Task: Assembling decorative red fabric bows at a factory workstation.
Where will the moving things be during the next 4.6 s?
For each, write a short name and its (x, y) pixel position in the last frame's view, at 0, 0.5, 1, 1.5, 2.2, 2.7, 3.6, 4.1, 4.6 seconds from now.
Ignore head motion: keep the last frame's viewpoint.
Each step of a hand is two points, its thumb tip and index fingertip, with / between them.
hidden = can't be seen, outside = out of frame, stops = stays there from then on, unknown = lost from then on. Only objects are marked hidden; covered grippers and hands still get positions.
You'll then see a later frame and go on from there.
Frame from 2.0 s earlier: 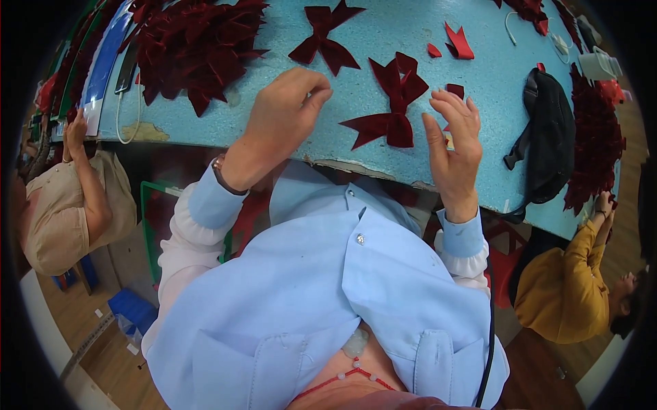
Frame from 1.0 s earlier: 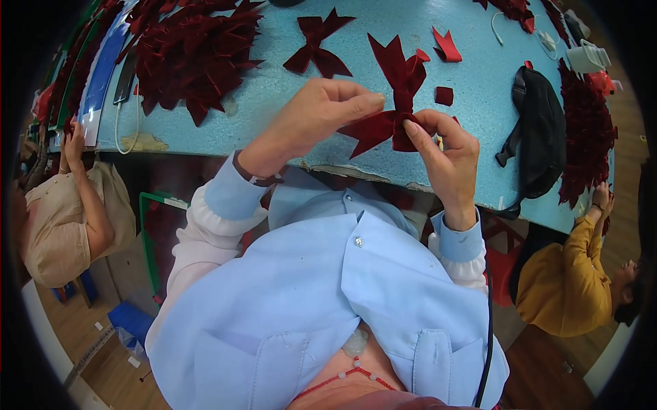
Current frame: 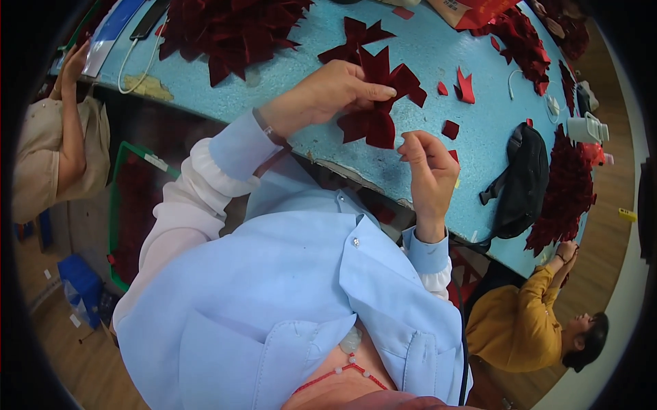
dark red velvet bow: (382, 100) (378, 104) (391, 108) (419, 93) (439, 100) (439, 100) (426, 129) (424, 121) (416, 129)
left hand: (393, 93)/(376, 94) (393, 96)/(377, 96) (401, 102)/(400, 102) (420, 91)/(423, 93) (438, 100)/(439, 99) (437, 94)/(438, 95) (424, 141)/(425, 125) (418, 107)/(412, 110) (418, 107)/(411, 109)
right hand: (406, 140)/(403, 136) (385, 136)/(383, 131) (409, 126)/(402, 121) (432, 122)/(427, 109) (448, 119)/(441, 112) (430, 116)/(431, 113) (426, 135)/(423, 126) (424, 126)/(420, 122) (419, 129)/(417, 129)

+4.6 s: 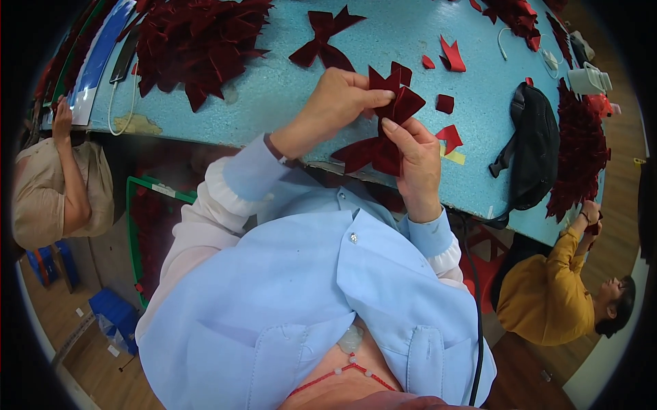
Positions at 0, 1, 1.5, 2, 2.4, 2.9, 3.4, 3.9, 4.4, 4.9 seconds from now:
dark red velvet bow: (389, 122) (419, 123) (418, 120) (395, 120) (401, 121) (398, 124) (388, 120) (385, 126) (413, 115) (406, 121)
left hand: (388, 97)/(382, 100) (383, 127)/(379, 128) (352, 73)/(354, 76) (372, 128)/(369, 127) (374, 144)/(374, 137) (370, 127)/(367, 121) (384, 95)/(372, 106) (376, 79)/(371, 86) (387, 138)/(389, 135) (382, 134)/(388, 128)
right hand: (394, 121)/(392, 122) (421, 124)/(418, 124) (425, 117)/(421, 114) (401, 120)/(398, 116) (409, 116)/(405, 112) (406, 122)/(402, 118) (397, 121)/(392, 113) (393, 127)/(389, 120) (423, 114)/(419, 106) (414, 118)/(410, 113)

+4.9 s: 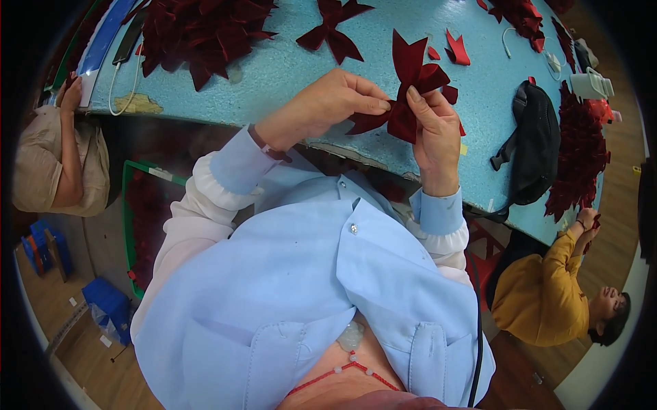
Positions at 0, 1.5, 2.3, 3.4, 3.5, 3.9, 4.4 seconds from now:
dark red velvet bow: (408, 95) (410, 85) (412, 77) (396, 60) (396, 60) (400, 68) (402, 71)
left hand: (384, 107)/(390, 103) (393, 75)/(395, 69) (359, 28)/(358, 11) (383, 48)/(386, 45) (384, 49)/(386, 46) (394, 66)/(389, 47) (390, 71)/(379, 54)
right hand: (416, 92)/(412, 89) (424, 91)/(429, 81) (421, 84)/(426, 74) (428, 79)/(419, 69) (427, 78)/(418, 68) (408, 74)/(402, 63) (419, 72)/(412, 68)

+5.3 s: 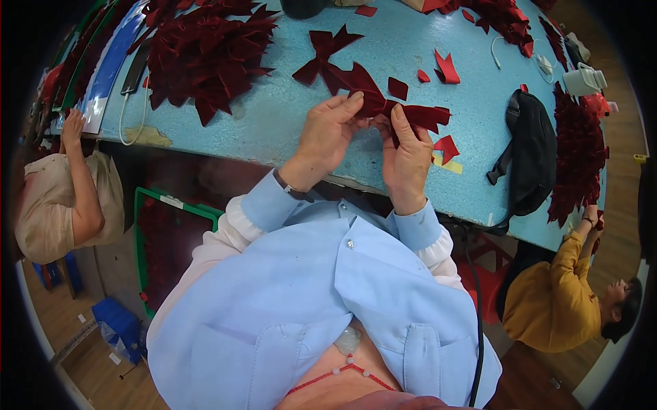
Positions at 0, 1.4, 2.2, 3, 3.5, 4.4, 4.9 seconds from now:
dark red velvet bow: (389, 108) (338, 92) (228, 117) (232, 118) (248, 131) (322, 161) (318, 153)
left hand: (356, 95)/(362, 94) (337, 90)/(343, 86) (315, 131)/(316, 137) (231, 116)/(225, 100) (251, 137)/(244, 127) (325, 156)/(328, 152) (315, 165)/(317, 150)
right hand: (400, 111)/(394, 105) (363, 110)/(350, 102) (342, 147)/(335, 141) (252, 136)/(255, 134) (279, 149)/(279, 148) (346, 147)/(338, 135) (361, 143)/(346, 143)

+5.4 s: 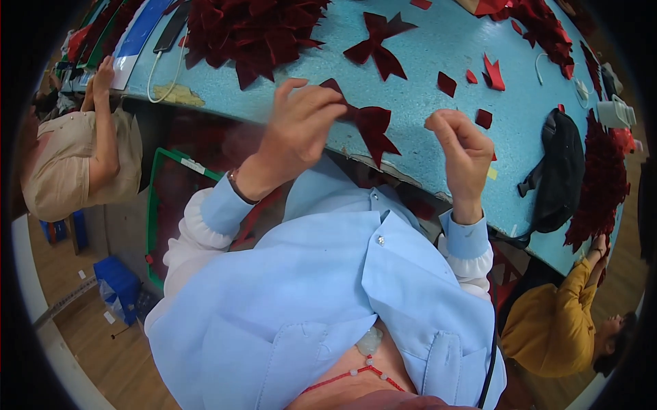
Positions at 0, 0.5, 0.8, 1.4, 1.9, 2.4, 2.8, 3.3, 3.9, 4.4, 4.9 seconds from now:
dark red velvet bow: (354, 114) (322, 106) (316, 106) (324, 105) (344, 129) (340, 174) (258, 256) (190, 229) (196, 234) (212, 237) (188, 213)
left hand: (325, 118)/(338, 109) (317, 134)/(326, 117) (292, 123)/(295, 106) (299, 73)/(295, 61) (310, 125)/(307, 126) (320, 211)/(322, 207) (228, 246)/(227, 223) (196, 233)/(200, 229) (202, 233)/(206, 217) (218, 237)/(223, 230) (182, 209)/(189, 202)
right hand: (435, 124)/(431, 121) (340, 129)/(333, 112) (336, 134)/(324, 113) (340, 135)/(328, 113) (358, 152)/(350, 131) (347, 185)/(348, 164) (277, 253)/(263, 244) (220, 237)/(209, 224) (199, 215)/(196, 202) (207, 220)/(206, 212) (205, 222)/(210, 214)

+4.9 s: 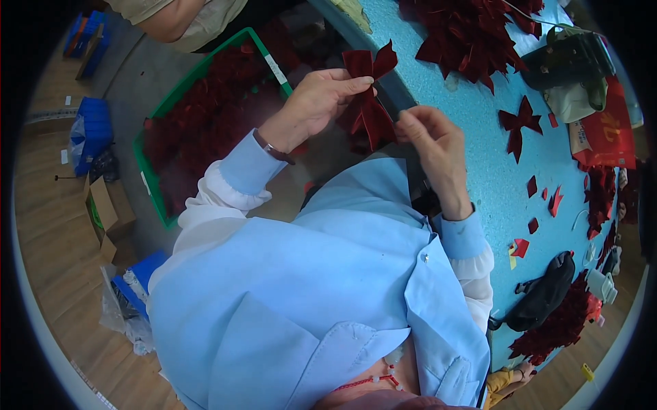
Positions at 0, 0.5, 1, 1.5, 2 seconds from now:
dark red velvet bow: (368, 88) (362, 83) (368, 79) (375, 77) (415, 108)
left hand: (366, 78)/(370, 80) (357, 71)/(361, 76) (363, 66)/(367, 72) (374, 65)/(380, 67) (413, 112)/(414, 91)
right hand: (405, 117)/(404, 114) (390, 127)/(386, 127) (395, 122)/(389, 122) (402, 108)/(395, 108) (438, 100)/(433, 92)

